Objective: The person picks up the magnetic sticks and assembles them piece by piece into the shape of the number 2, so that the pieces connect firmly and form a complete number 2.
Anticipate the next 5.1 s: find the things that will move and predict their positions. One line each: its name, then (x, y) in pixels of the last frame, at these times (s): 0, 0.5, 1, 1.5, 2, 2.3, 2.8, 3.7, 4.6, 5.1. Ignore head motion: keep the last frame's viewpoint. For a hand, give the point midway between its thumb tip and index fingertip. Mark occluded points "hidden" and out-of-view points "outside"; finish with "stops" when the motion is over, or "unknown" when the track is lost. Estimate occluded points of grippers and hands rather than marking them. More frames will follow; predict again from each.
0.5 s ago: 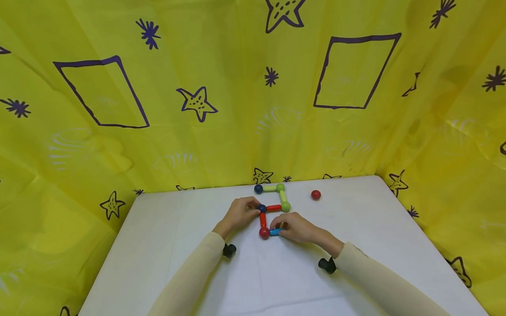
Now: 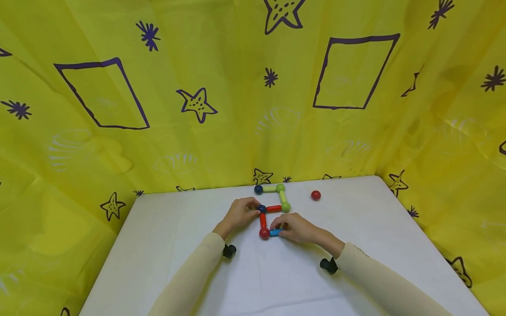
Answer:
red magnetic ball: (315, 195) (315, 195) (315, 195) (315, 195) (315, 195) (315, 195) (316, 195) (314, 196) (304, 210) (296, 220)
right hand: (278, 233) (288, 220) (308, 204) (318, 200) (320, 194) (320, 194) (319, 195) (318, 197) (309, 212) (300, 221)

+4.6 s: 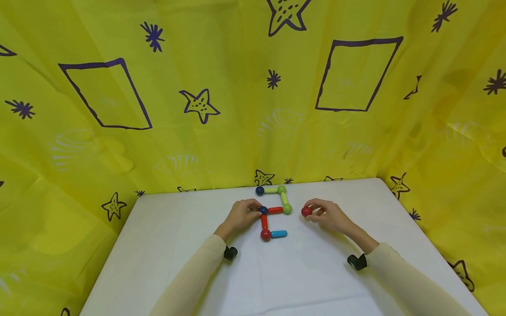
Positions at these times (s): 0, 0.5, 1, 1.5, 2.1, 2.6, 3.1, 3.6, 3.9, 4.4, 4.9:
red magnetic ball: (306, 212) (298, 222) (294, 228) stops
left hand: (266, 211) (266, 211) (265, 211) (266, 209) (276, 214) (287, 229) stops
right hand: (310, 214) (302, 223) (298, 231) stops

